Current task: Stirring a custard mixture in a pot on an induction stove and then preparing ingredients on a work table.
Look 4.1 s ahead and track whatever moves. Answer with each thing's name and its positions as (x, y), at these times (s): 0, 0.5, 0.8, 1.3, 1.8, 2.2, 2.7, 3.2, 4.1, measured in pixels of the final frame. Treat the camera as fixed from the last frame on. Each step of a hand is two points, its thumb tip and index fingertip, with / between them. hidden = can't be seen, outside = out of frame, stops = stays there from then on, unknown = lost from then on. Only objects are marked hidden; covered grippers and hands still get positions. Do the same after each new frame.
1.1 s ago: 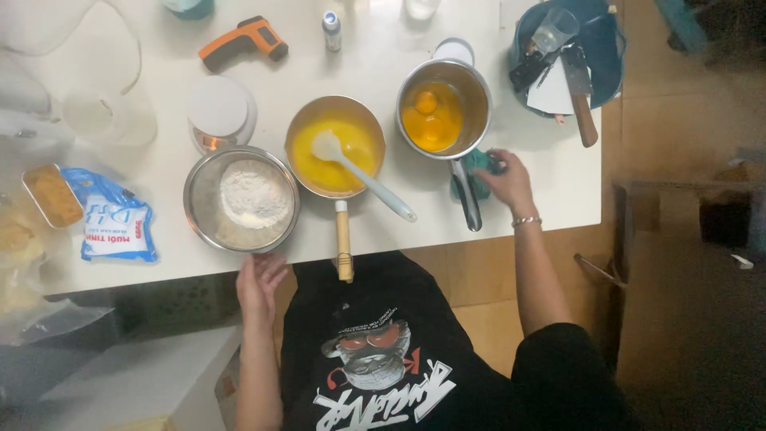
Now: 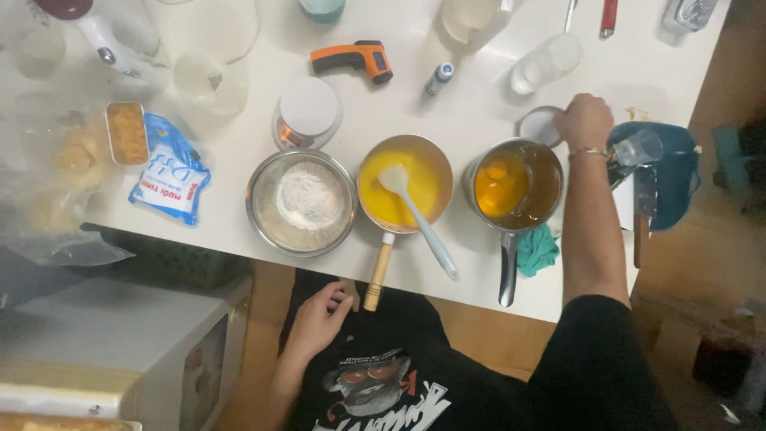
round silver lid: (542, 126) outside outside outside outside outside outside outside hidden
translucent plastic jar with a spoon: (211, 84) (211, 84) (211, 84) (222, 85) (222, 0) stops
orange infrared thermometer: (354, 59) (354, 59) (354, 59) (354, 59) (354, 59) (354, 59) (337, 42) (324, 20) (324, 20)
white and maroon hand mixer: (93, 29) (93, 29) (93, 29) (93, 29) (93, 29) (93, 29) outside (86, 15) (86, 15)
blue and white salt bag: (169, 175) (169, 175) (169, 175) (169, 175) (169, 175) (169, 175) (169, 175) (181, 172) (171, 259)
left hand: (349, 300)/(344, 283) (277, 272)/(286, 260) (204, 238)/(212, 228) (230, 104)/(180, 69) (234, 19)/outside (216, 94)/(194, 79) (97, 32)/(67, 20) (144, 175)/(126, 169) (125, 261)/(157, 235)
right hand: (567, 112)/(576, 113) outside outside (294, 0)/outside (279, 3)/outside (318, 39)/(305, 17) (325, 38)/(315, 35) (246, 104)/(243, 94) (119, 278)/(118, 260)

